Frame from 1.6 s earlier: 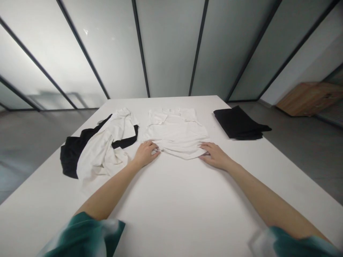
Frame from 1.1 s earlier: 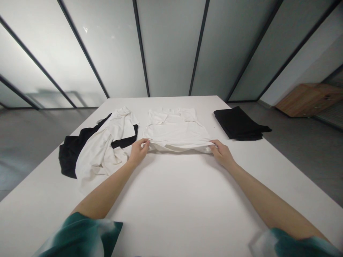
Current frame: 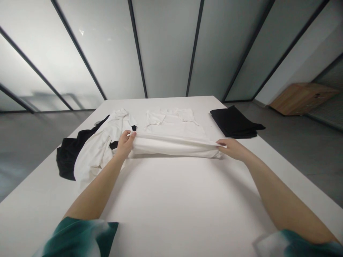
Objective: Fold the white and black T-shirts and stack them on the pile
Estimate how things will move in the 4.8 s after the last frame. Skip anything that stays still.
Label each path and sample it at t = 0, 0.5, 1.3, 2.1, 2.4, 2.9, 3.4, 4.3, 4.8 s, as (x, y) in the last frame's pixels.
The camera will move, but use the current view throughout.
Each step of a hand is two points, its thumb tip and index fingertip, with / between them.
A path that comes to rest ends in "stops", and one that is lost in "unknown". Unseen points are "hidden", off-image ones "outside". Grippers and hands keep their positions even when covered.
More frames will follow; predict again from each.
white T-shirt: (174, 134) (175, 134) (177, 154) (175, 143) (173, 140) (173, 141) (172, 140) (177, 144) (178, 143)
left hand: (136, 132)/(133, 136) (141, 129)/(138, 134) (137, 148)/(133, 150) (136, 122)/(137, 123) (144, 119)/(144, 118) (153, 137)/(149, 130) (158, 146)/(153, 138) (167, 143)/(162, 138) (158, 134)/(156, 134)
right hand: (217, 148)/(214, 148) (213, 135)/(211, 134) (223, 157)/(218, 158) (209, 122)/(205, 121) (199, 118)/(197, 115) (192, 133)/(192, 126) (190, 142)/(189, 135) (189, 133)/(189, 129) (198, 136)/(199, 137)

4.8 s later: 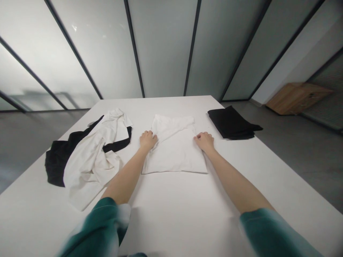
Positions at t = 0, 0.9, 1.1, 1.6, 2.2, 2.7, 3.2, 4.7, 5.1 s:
white T-shirt: (175, 145) (176, 127) (175, 106) (173, 135) (169, 141) (170, 141) (171, 135) (171, 145) (170, 147)
left hand: (155, 136)/(153, 136) (151, 106)/(152, 107) (146, 88)/(147, 89) (150, 143)/(149, 142) (157, 146)/(154, 139) (162, 153)/(160, 146) (160, 149)/(161, 149) (165, 148)/(164, 139) (166, 153)/(163, 142)
right hand: (195, 137)/(197, 138) (205, 106)/(205, 108) (209, 90)/(205, 91) (197, 142)/(195, 138) (189, 144)/(187, 141) (179, 159)/(176, 149) (181, 155)/(180, 145) (177, 143)/(177, 136) (177, 151)/(177, 141)

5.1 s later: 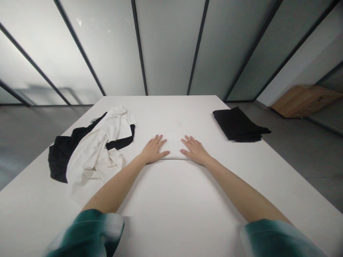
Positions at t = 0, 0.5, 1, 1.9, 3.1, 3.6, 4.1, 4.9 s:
white T-shirt: (174, 146) (174, 146) (173, 147) (173, 150) (240, 114) (241, 120) stops
left hand: (169, 152)/(167, 141) (155, 139)/(155, 139) (156, 142)/(156, 143) (156, 139)/(156, 142) (153, 138)/(153, 141) (153, 138)/(154, 141) (155, 140)/(155, 142) (153, 142)/(152, 136)
right hand: (181, 150)/(181, 141) (196, 139)/(195, 139) (186, 146)/(190, 144) (183, 148)/(180, 143) (248, 118)/(256, 116) (246, 126)/(252, 124) unknown

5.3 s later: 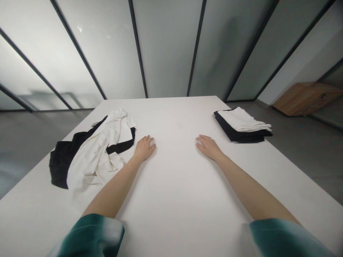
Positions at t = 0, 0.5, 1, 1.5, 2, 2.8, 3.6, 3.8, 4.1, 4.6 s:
white T-shirt: (98, 152) (98, 152) (98, 152) (98, 147) (108, 149) (108, 149) (196, 149) (178, 147) (168, 149) (174, 159)
left hand: (154, 145)/(153, 139) (154, 145)/(153, 139) (136, 135)/(137, 133) (121, 130)/(123, 133) (121, 115)/(117, 116) (108, 121)/(110, 120) (188, 115)/(194, 116) (160, 115)/(165, 117) (143, 130)/(141, 126) (170, 143)/(170, 136)

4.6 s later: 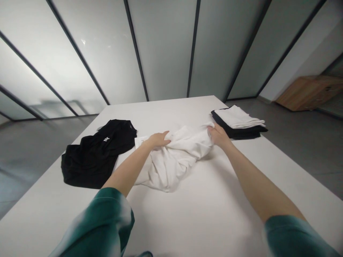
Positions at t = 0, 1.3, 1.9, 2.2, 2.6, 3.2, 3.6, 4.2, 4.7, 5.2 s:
white T-shirt: (171, 156) (177, 172) (167, 150) (167, 150) (168, 147) (169, 139) (170, 140) (177, 142) (176, 150) (177, 154)
left hand: (170, 143)/(169, 136) (154, 142)/(152, 140) (157, 139)/(153, 133) (151, 142)/(151, 137) (146, 142)/(145, 140) (174, 162)/(172, 154) (164, 139)/(172, 142) (145, 138)/(151, 141) (155, 138)/(155, 146) (157, 148)/(155, 140)

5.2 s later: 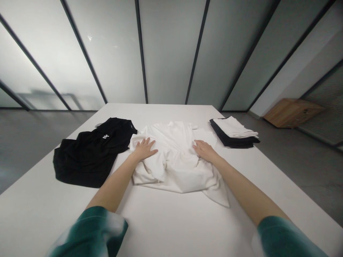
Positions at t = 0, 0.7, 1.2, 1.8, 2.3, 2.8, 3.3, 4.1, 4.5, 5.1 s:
left hand: (157, 150)/(154, 142) (163, 145)/(155, 135) stops
right hand: (194, 147)/(193, 143) (197, 140)/(202, 136) (209, 138)/(213, 136) (204, 135)/(211, 135) (217, 128)/(218, 125) (218, 119)/(214, 116) (190, 130)/(186, 129) (197, 140)/(195, 143) (188, 131)/(185, 130) (188, 126)/(187, 124)

